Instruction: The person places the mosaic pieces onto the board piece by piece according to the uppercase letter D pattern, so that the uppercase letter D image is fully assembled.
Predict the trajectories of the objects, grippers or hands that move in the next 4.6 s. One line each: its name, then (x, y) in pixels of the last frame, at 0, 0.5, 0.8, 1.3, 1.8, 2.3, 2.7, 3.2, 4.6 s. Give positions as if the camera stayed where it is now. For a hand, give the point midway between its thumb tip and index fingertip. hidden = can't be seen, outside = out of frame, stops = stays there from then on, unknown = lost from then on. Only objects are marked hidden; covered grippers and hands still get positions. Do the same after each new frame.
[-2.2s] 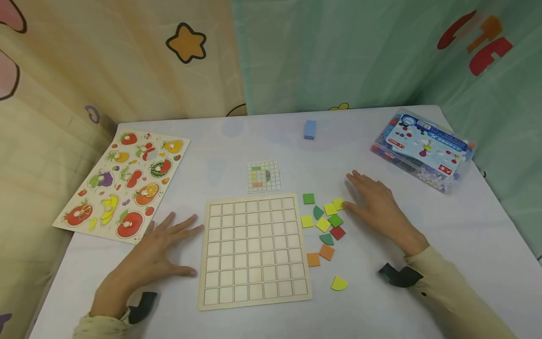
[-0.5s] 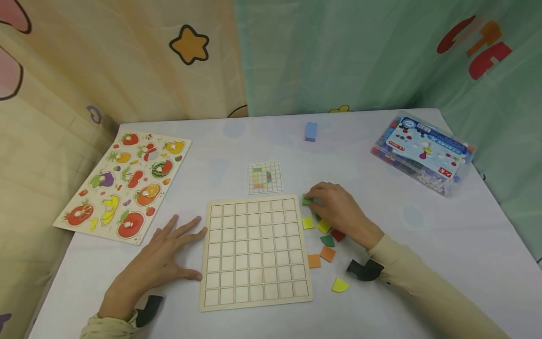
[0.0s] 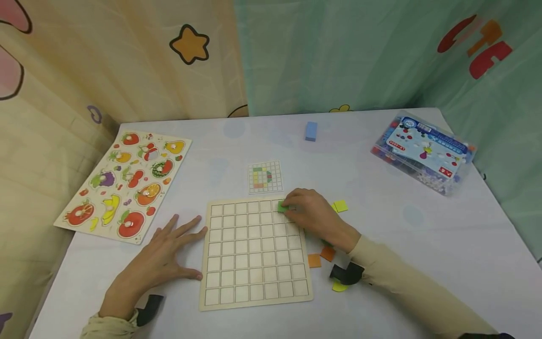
green square tile: (282, 207) (249, 219) (234, 222) (227, 221) stops
green square tile: (336, 222) (336, 222) (336, 222) (336, 222) (336, 222) (336, 221) (336, 221) (337, 222) (276, 217)
right hand: (281, 212) (247, 222) (232, 226) (225, 227) (244, 227) (302, 221) (333, 223) (336, 227) (276, 223)

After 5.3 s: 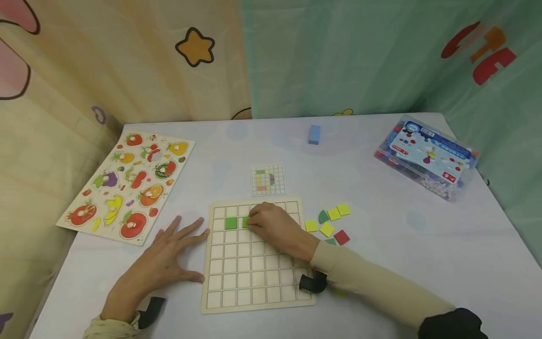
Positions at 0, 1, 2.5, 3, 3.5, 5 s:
yellow square tile: (311, 226) (311, 226) (313, 225) (298, 223) (267, 222) (256, 221)
right hand: (244, 228) (252, 229) (313, 228) (299, 227) (267, 225) (272, 223)

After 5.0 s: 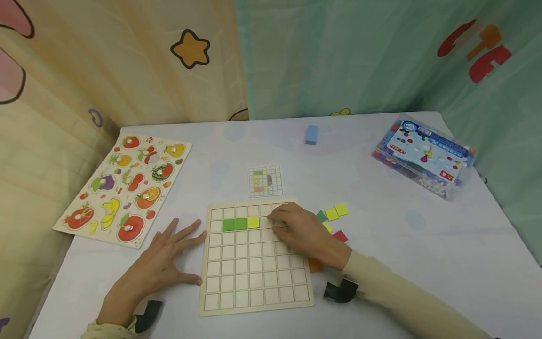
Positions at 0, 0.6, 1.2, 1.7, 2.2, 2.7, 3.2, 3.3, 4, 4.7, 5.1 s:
teal quarter-circle tile: (321, 216) (320, 217) (322, 218) (321, 220) (310, 220) (279, 231) (266, 234) stops
right hand: (269, 224) (318, 215) (321, 220) (318, 221) (307, 223) (275, 234) (262, 237) (262, 237) (276, 239) (326, 243) (339, 242)

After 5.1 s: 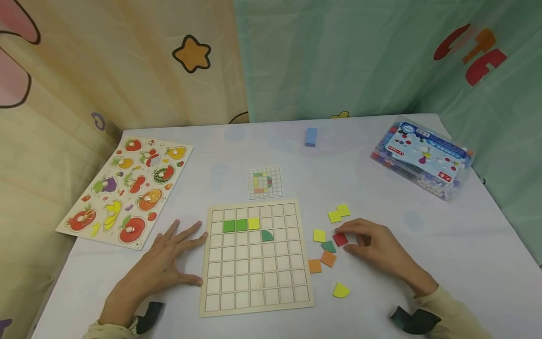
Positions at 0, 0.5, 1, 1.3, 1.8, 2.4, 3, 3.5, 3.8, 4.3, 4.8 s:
red square tile: (340, 239) (342, 238) (318, 243) (292, 248) (272, 249) stops
right hand: (339, 243) (342, 241) (318, 247) (291, 252) (271, 254) (267, 254) (294, 254) (323, 255) (332, 250) stops

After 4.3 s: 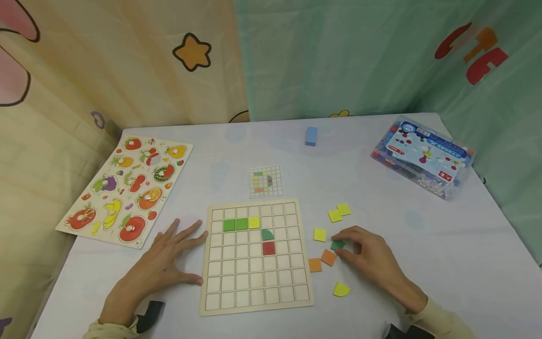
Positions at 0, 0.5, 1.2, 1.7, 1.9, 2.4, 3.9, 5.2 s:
teal quarter-circle tile: (337, 245) (337, 246) (300, 258) (278, 265) (273, 266) (267, 266) stops
right hand: (335, 248) (336, 249) (297, 262) (274, 268) (271, 269) (265, 268) (331, 277) (333, 294)

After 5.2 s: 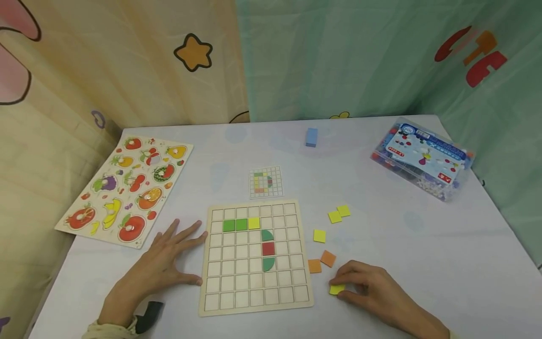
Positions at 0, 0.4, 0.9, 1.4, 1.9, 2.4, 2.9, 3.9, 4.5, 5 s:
yellow quarter-circle tile: (337, 289) (310, 284) (275, 282) (257, 284) stops
orange square tile: (328, 259) (328, 259) (328, 259) (328, 259) (328, 259) (328, 259) (328, 259) (328, 258) (324, 258) (277, 270)
right hand: (332, 295) (308, 289) (272, 287) (254, 287) (253, 286) (268, 277) (300, 258) (327, 265) (322, 263) (276, 277)

